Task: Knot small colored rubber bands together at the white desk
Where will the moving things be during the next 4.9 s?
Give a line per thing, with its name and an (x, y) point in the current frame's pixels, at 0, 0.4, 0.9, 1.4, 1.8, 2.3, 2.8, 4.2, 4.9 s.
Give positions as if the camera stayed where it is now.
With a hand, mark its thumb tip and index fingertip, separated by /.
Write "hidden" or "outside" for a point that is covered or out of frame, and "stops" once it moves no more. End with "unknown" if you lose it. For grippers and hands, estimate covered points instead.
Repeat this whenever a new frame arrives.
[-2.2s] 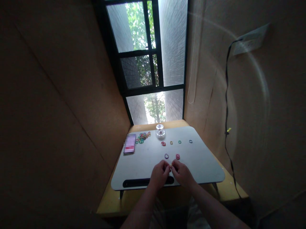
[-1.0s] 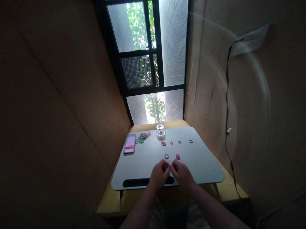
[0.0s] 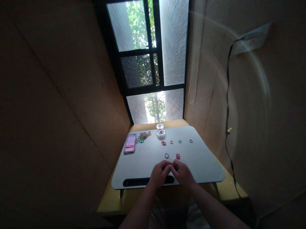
yellow-orange rubber band: (170, 165) (171, 166) (170, 167) (171, 165) (171, 166) (170, 165) (170, 165) (162, 158) (170, 165)
left hand: (170, 166)/(173, 166) (169, 167)/(170, 169) (168, 166)/(168, 168) (171, 166)/(170, 169) (171, 166)/(171, 168) (170, 166)/(170, 165) (169, 165)/(170, 165) (162, 158)/(159, 157) (169, 166)/(169, 166)

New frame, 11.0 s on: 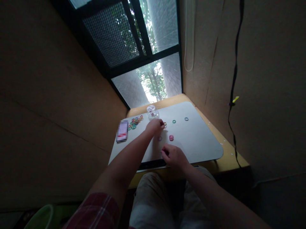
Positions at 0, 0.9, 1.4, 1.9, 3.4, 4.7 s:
purple rubber band: hidden hidden hidden (138, 141) (161, 152) (161, 152)
left hand: (164, 126)/(163, 126) (138, 137)/(137, 133) (139, 131)/(135, 127) (137, 141)/(139, 140) (159, 153)/(160, 154) (158, 152)/(159, 155)

